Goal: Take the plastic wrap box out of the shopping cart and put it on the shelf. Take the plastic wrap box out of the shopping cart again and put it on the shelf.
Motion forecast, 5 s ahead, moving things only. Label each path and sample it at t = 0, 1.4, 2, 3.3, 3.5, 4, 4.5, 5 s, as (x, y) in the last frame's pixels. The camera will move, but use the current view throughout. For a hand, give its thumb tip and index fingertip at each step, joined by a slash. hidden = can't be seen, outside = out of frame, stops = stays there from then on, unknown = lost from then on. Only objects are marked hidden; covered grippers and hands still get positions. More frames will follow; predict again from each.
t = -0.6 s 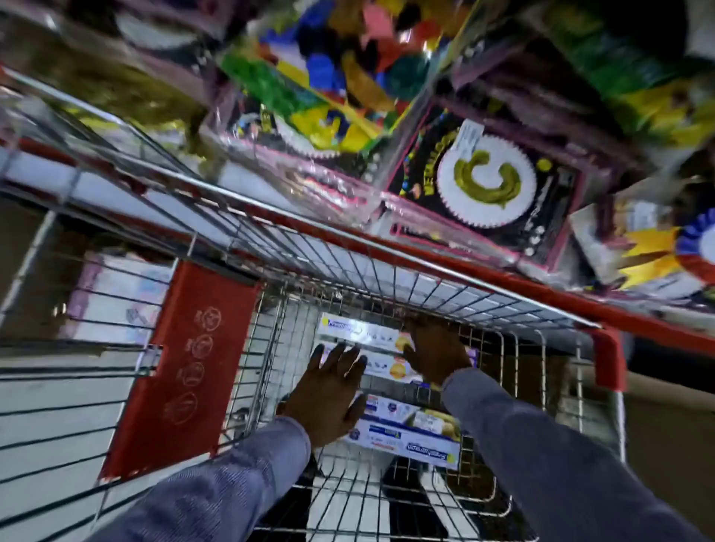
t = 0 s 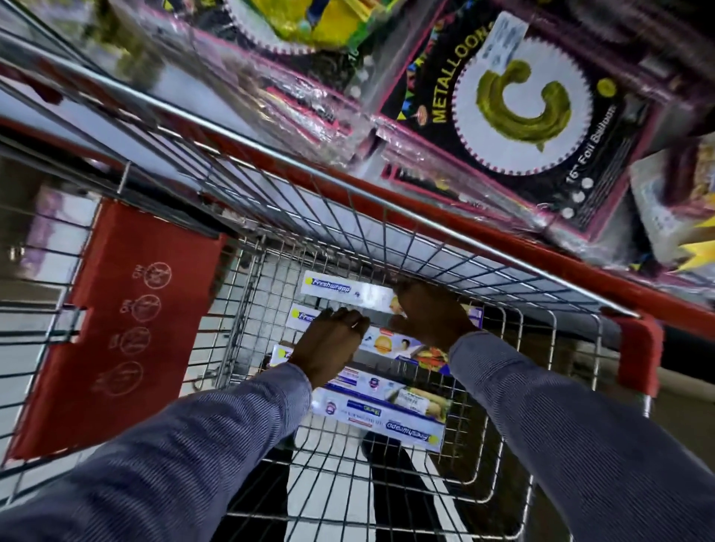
white and blue Freshwrapp box: (357, 411) (357, 411) (357, 411) (357, 411) (357, 411) (357, 411) (357, 411) (331, 415)

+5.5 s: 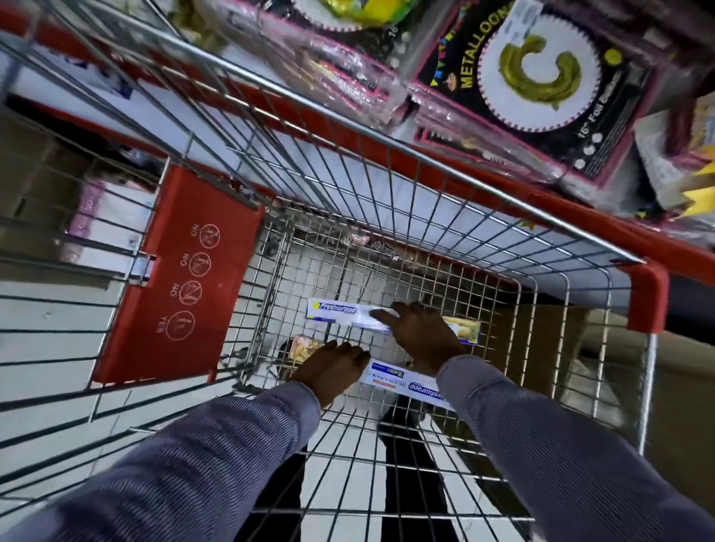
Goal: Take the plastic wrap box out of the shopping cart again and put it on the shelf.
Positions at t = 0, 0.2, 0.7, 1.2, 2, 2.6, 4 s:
white and blue Freshwrapp box: (393, 321) (398, 302) hidden hidden hidden hidden hidden
left hand: (327, 385)/(349, 366) (334, 374)/(353, 352) unknown
right hand: (406, 333)/(375, 308) (402, 311)/(381, 267) unknown

